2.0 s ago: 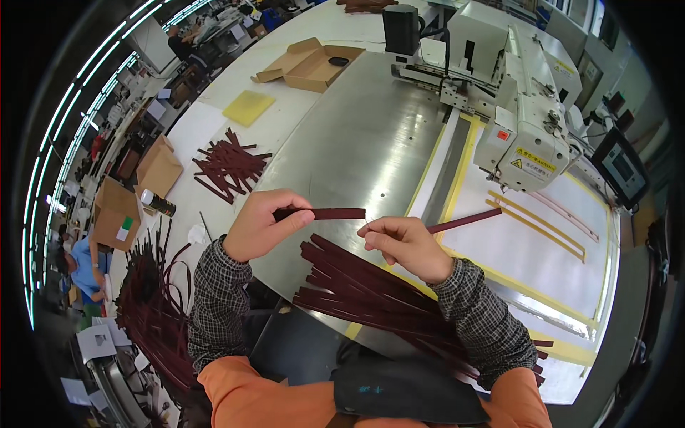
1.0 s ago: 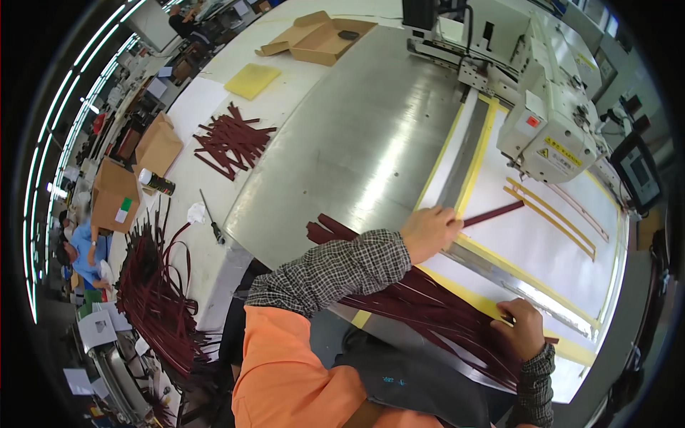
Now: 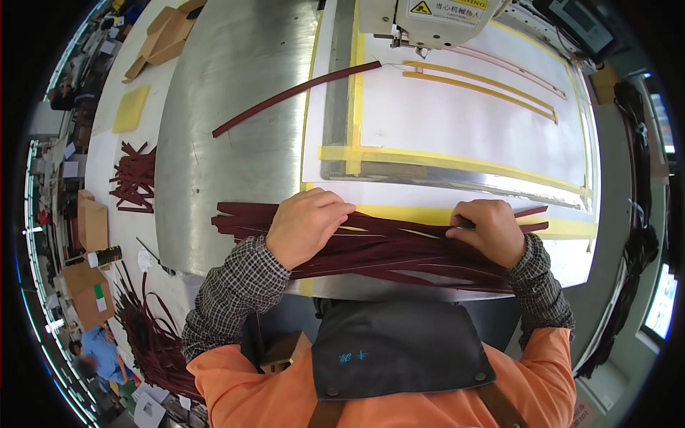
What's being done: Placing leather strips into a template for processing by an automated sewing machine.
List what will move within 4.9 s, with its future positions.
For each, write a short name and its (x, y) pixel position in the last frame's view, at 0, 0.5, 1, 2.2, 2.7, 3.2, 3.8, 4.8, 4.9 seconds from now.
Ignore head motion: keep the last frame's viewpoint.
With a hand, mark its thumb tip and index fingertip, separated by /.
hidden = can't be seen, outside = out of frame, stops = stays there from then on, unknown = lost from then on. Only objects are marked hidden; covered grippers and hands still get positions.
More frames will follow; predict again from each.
long maroon leather strip: (396, 224) (450, 186) (515, 135) (528, 161) (509, 156) (509, 149) (508, 149) (542, 135) (541, 135)
small black thread snips: (462, 221) (546, 183) (603, 170) (397, 123) (422, 133) (431, 131) (431, 131) (446, 71) (445, 72)
left hand: (346, 223)/(350, 208) (360, 192)/(360, 189) (371, 130)/(380, 117) (374, 115)/(372, 110) (393, 125)/(394, 114) (400, 133)/(403, 124) (399, 127)/(402, 121) (406, 81)/(412, 71) (406, 81)/(412, 72)
right hand: (451, 232)/(460, 221) (525, 195)/(525, 187) (602, 164)/(605, 153) (395, 129)/(397, 124) (412, 135)/(409, 125) (414, 133)/(414, 126) (414, 131)/(417, 125) (434, 74)/(439, 77) (433, 74)/(437, 76)

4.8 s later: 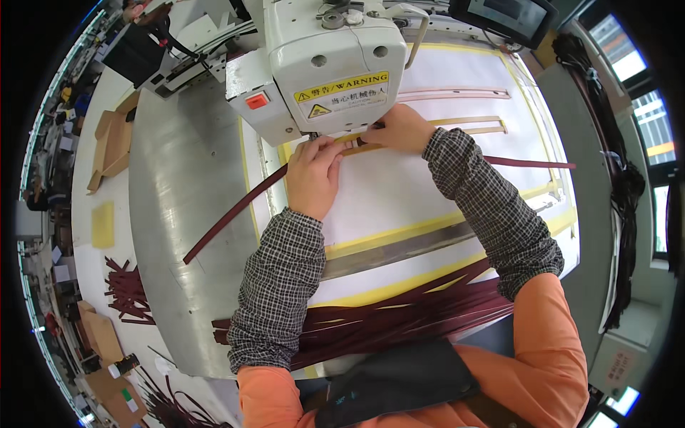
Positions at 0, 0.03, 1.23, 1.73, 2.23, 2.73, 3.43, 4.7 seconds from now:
long maroon leather strip: (490, 160) (489, 161) (480, 155) (444, 129) (517, 137) (434, 279) (415, 291) (429, 280)
small black thread snips: (377, 126) (376, 128) (380, 134) (458, 129) (435, 129) (408, 130) (393, 133) (397, 131)
left hand: (339, 157)/(342, 145) (339, 157)/(342, 146) (349, 166)/(355, 146) (346, 166)/(352, 145) (347, 160)/(352, 143) (347, 165)/(353, 145) stops
right hand: (365, 137)/(372, 134) (364, 136)/(370, 133) (367, 140)/(373, 135) (451, 132)/(457, 127) (645, 168)/(640, 162) (392, 131)/(398, 140) (378, 140)/(387, 143) (382, 136)/(394, 140)

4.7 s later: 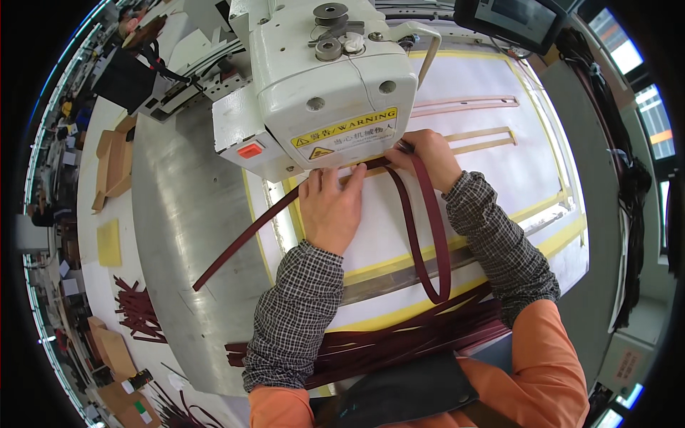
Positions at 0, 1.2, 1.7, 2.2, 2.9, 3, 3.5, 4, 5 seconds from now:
long maroon leather strip: (439, 300) (424, 149) (429, 148) (430, 147) (423, 147) (419, 149) (426, 145) stops
small black thread snips: (404, 147) (513, 135) (501, 155) (493, 151) (451, 162) (422, 165) (440, 164) (486, 154) (375, 192)
right hand: (389, 153)/(401, 156) (499, 138)/(508, 135) (500, 155)/(500, 136) (494, 152)/(498, 137) (452, 158)/(459, 137) (427, 163)/(435, 142) (432, 160)/(443, 139) (477, 149)/(489, 134) (364, 196)/(377, 163)

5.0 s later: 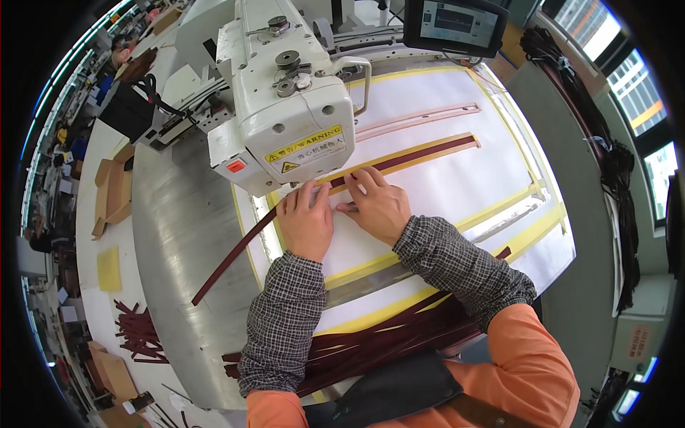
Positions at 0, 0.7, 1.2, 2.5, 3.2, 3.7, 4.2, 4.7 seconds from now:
long maroon leather strip: (396, 162) (400, 159) (397, 161) (396, 156) (380, 160) (364, 166) (353, 171) (343, 174)
small black thread snips: (351, 205) (377, 185) (355, 199) (352, 200) (368, 194) (370, 192) (377, 193) (382, 192)
left hand: (324, 204)/(325, 182) (324, 199)/(322, 181) (325, 202)/(318, 183) (337, 202)/(328, 179) (324, 200)/(314, 184) (328, 198)/(319, 182) (340, 195)/(330, 177) (346, 194)/(341, 175)
right hand: (341, 210)/(350, 179) (372, 185)/(387, 165) (351, 193)/(362, 170) (349, 199)/(346, 174) (361, 193)/(365, 167) (362, 191)/(368, 166) (368, 190)/(374, 165) (374, 188)/(378, 163)

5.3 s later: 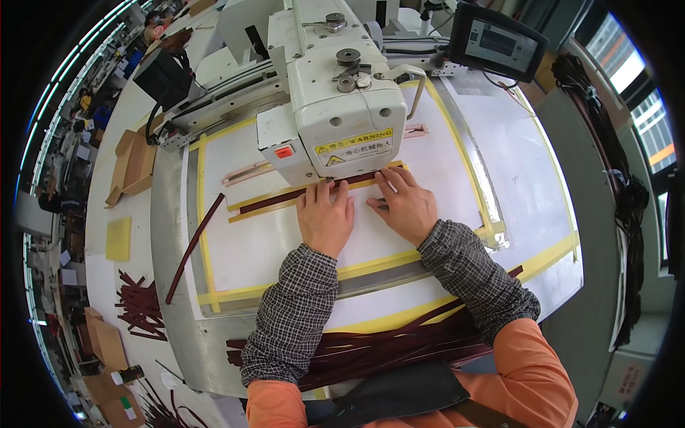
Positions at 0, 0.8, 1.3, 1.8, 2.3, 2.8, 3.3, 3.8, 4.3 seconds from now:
long maroon leather strip: (320, 188) (285, 199) (279, 200) (296, 194) (303, 191) (304, 190) (374, 170) (416, 161) (416, 161)
small black thread snips: (381, 203) (367, 214) hidden hidden hidden (391, 162) (401, 161) (372, 193) (369, 194)
left hand: (350, 200)/(346, 183) (336, 204)/(338, 183) (332, 203)/(334, 183) (342, 207)/(343, 191) (360, 188)/(356, 176) (348, 189)/(343, 190) (345, 205)/(345, 204) (353, 208)/(352, 203) (350, 207)/(351, 203)
right hand: (375, 199)/(382, 175) (361, 210)/(359, 188) (356, 213)/(354, 189) (371, 201)/(373, 181) (380, 179)/(380, 164) (386, 167)/(393, 156) (397, 167)/(397, 154) (373, 195)/(368, 175) (370, 196)/(365, 175)

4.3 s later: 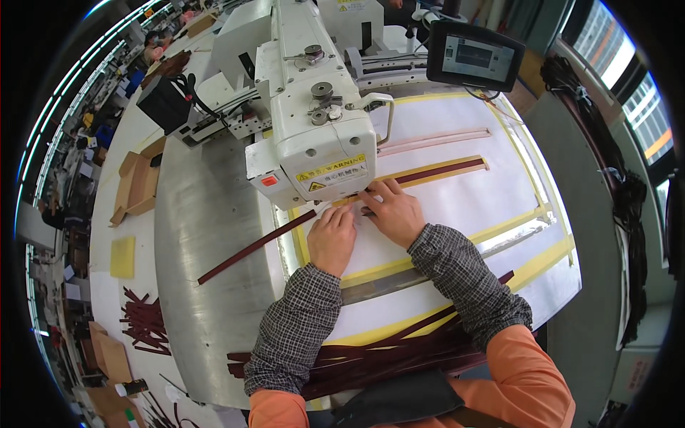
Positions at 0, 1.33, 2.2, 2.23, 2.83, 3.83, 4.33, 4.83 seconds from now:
short stitched maroon leather strip: (255, 245) (255, 245) (255, 245) (255, 245) (255, 245) (255, 245) (180, 259) (166, 254)
long maroon leather strip: (411, 178) (370, 188) (348, 193) (346, 194) (324, 201) (286, 214) (292, 211) (292, 211)
small black thread snips: (367, 211) (377, 207) (386, 203) (386, 203) (386, 205) (377, 212) (403, 191) (434, 170)
left hand: (349, 224)/(349, 220) (328, 217)/(324, 200) (331, 213)/(327, 196) (332, 212)/(328, 196) (333, 211)/(329, 197) (332, 212)/(327, 197) (211, 226)/(205, 214) (167, 254)/(165, 251)
right hand: (368, 213)/(363, 193) (376, 208)/(378, 189) (384, 201)/(387, 185) (383, 202)/(385, 185) (382, 203)/(383, 187) (372, 209)/(370, 192) (393, 189)/(393, 178) (421, 166)/(421, 158)

